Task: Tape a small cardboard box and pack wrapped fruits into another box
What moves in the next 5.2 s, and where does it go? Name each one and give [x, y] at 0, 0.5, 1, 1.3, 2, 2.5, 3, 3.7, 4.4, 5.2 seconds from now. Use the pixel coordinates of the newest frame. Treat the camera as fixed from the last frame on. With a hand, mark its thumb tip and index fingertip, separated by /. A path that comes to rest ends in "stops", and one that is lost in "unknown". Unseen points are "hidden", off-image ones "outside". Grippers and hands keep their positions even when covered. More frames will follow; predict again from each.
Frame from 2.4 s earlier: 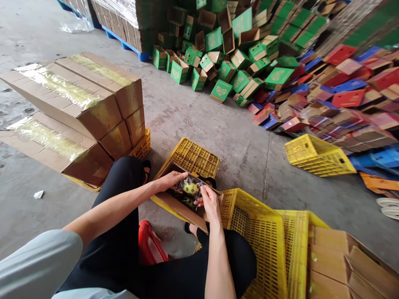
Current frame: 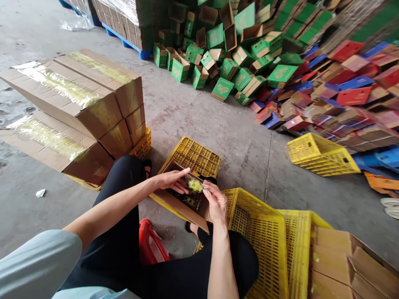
left hand: [191, 169]/[194, 180] [192, 183]/[198, 169] [194, 174]/[194, 174] [193, 174]/[191, 174] [193, 174]/[192, 173] [197, 182]/[202, 179] [197, 181]/[199, 180] [193, 180]/[194, 179] [196, 184]/[199, 173] [194, 171]/[189, 175]
right hand: [205, 189]/[203, 186] [209, 185]/[211, 175] [206, 185]/[206, 182] [207, 185]/[206, 182] [208, 184]/[205, 184] [214, 186]/[209, 183] [215, 187]/[208, 182] [208, 194]/[203, 187] [206, 189]/[207, 179] [212, 186]/[208, 185]

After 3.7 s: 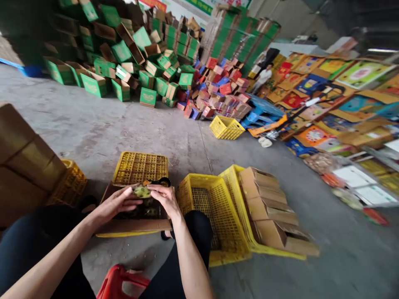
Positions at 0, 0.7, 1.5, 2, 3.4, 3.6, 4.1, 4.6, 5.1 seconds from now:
left hand: [134, 188]/[140, 186] [137, 190]/[142, 177] [133, 179]/[132, 185] [130, 176]/[141, 188] [132, 179]/[140, 178] [128, 175]/[139, 186] [135, 187]/[138, 185] [137, 197]/[139, 179] [140, 195]/[144, 187]
right hand: [151, 192]/[147, 188] [150, 189]/[150, 179] [154, 183]/[154, 184] [150, 190]/[148, 188] [152, 184]/[149, 183] [155, 183]/[153, 183] [153, 186]/[149, 177] [149, 188]/[148, 178] [151, 186]/[149, 183]

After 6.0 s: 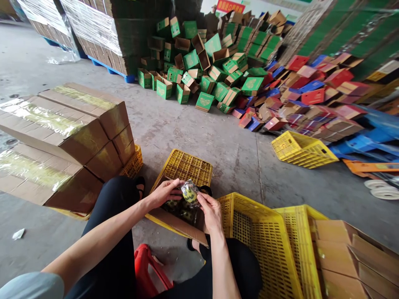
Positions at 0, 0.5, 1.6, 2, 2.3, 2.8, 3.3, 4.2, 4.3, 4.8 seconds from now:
left hand: [180, 179]/[185, 184] [184, 195]/[187, 189] [185, 191]/[187, 183] [182, 185]/[187, 185] [183, 188]/[186, 177] [181, 188]/[184, 183] [184, 193]/[186, 174] [185, 197]/[188, 184] [185, 199]/[188, 186] [186, 203]/[186, 188]

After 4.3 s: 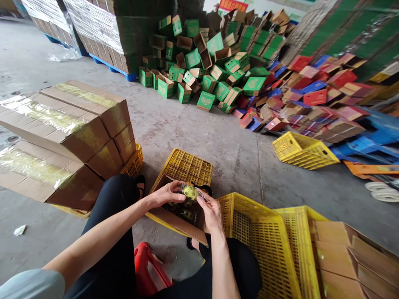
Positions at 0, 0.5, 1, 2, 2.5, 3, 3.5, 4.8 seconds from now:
plastic-wrapped dark-spotted fruit: hidden hidden hidden hidden [193, 204] [193, 197] [194, 195] [190, 193]
left hand: [186, 198]/[189, 185] [186, 202]/[187, 187] [184, 201]/[192, 186] [176, 197]/[178, 193] [189, 196]/[191, 199] [189, 196]/[184, 192] [187, 189]/[188, 187] [188, 196]/[189, 178]
right hand: [197, 196]/[196, 189] [201, 195]/[198, 186] [196, 199]/[194, 191] [194, 201]/[192, 202] [208, 197]/[205, 191] [205, 198]/[202, 195] [206, 195]/[204, 192] [202, 194]/[202, 184]

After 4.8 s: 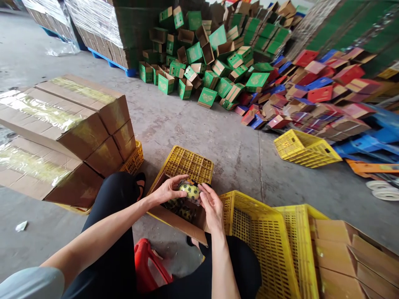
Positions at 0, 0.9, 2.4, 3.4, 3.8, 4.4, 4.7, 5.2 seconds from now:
plastic-wrapped dark-spotted fruit: [190, 192] [190, 195] [196, 195] [194, 198] [188, 198] [190, 206] [189, 207] hidden
left hand: [189, 195]/[190, 176] [188, 198]/[192, 189] [189, 194]/[192, 188] [188, 202]/[192, 188] [185, 202]/[189, 189] [181, 210]/[194, 195] [182, 202]/[190, 194] [182, 202]/[189, 195]
right hand: [202, 192]/[203, 183] [202, 193]/[199, 193] [201, 198]/[202, 188] [191, 204]/[194, 189] [198, 198]/[198, 188] [198, 205]/[194, 204] [200, 205]/[194, 201] [192, 213]/[187, 210]

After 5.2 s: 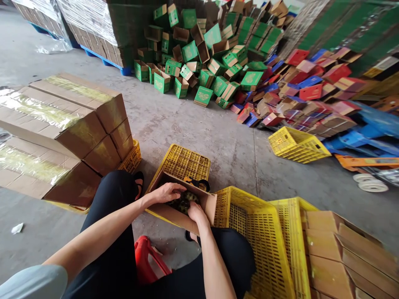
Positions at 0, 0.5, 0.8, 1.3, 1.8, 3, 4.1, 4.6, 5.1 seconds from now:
plastic-wrapped yellow-green fruit: hidden [191, 200] [188, 196] [187, 194] [188, 193] [188, 191] hidden hidden hidden
left hand: [180, 197]/[187, 190] [186, 196]/[189, 184] [186, 188]/[184, 188] [179, 173]/[184, 185] [182, 191]/[186, 187] [186, 198]/[188, 189] [169, 191]/[172, 190] [169, 195]/[182, 190] [185, 192]/[183, 197]
right hand: [190, 208]/[186, 205] [200, 197]/[200, 196] [197, 194]/[198, 188] [196, 194]/[194, 190] [204, 188]/[201, 180] [190, 199]/[191, 186] [180, 203]/[178, 193] [199, 193]/[197, 193] [198, 190]/[197, 190]

